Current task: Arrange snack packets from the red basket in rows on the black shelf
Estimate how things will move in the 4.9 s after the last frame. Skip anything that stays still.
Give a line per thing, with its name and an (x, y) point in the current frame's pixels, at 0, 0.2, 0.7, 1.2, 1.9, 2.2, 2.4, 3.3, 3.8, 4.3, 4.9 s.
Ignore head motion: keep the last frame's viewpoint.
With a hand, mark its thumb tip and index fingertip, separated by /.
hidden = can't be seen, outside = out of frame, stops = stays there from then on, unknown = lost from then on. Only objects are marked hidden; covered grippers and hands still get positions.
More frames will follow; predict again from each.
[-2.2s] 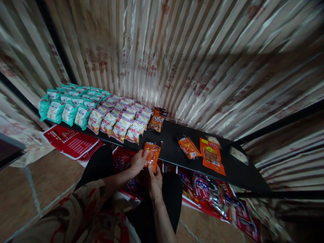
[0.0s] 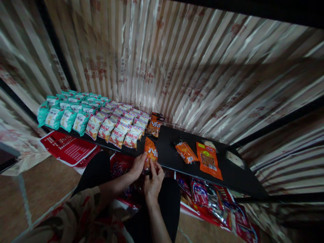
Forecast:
orange snack packet with black ends: (150, 153) (150, 154) (150, 154) (148, 154) (152, 157) (153, 155) (153, 154) (156, 145) (157, 139) (157, 133) (155, 131)
left hand: (146, 153)/(149, 159) (148, 154)/(149, 160) (150, 155)/(148, 157) (149, 154)/(148, 155) (152, 157)/(151, 157) (152, 161)/(150, 157) (152, 161)/(150, 157) (154, 152)/(152, 149) (150, 152)/(149, 143) (149, 151)/(150, 140) (148, 148)/(149, 138)
right hand: (150, 173)/(151, 160) (150, 176)/(149, 160) (145, 178)/(143, 164) (152, 166)/(156, 162) (156, 155)/(155, 154) (158, 153)/(157, 153) (158, 151)/(158, 151) (155, 150)/(156, 149) (156, 145)/(157, 144) (155, 138)/(156, 137) (154, 136)/(156, 136)

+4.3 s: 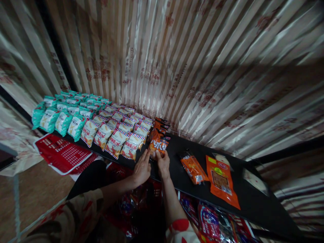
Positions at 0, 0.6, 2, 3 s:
right hand: (157, 150)/(158, 148) (156, 147)/(158, 146) (157, 145)/(160, 142) (156, 146)/(162, 142)

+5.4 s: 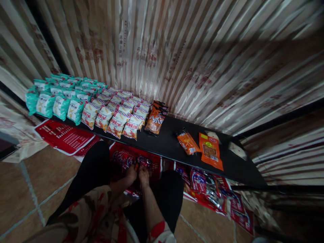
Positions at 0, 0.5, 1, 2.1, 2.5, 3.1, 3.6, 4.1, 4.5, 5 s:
orange snack packet with black ends: hidden (133, 169) (132, 167) (140, 167) (144, 168) (147, 164) (149, 159) (149, 153) stops
left hand: (136, 169)/(137, 168) (129, 167)/(132, 165) (130, 163)/(131, 160) (140, 153)/(140, 150) (142, 152)/(140, 147) (146, 153)/(147, 156) (148, 153)/(149, 153) (147, 147)/(148, 149) stops

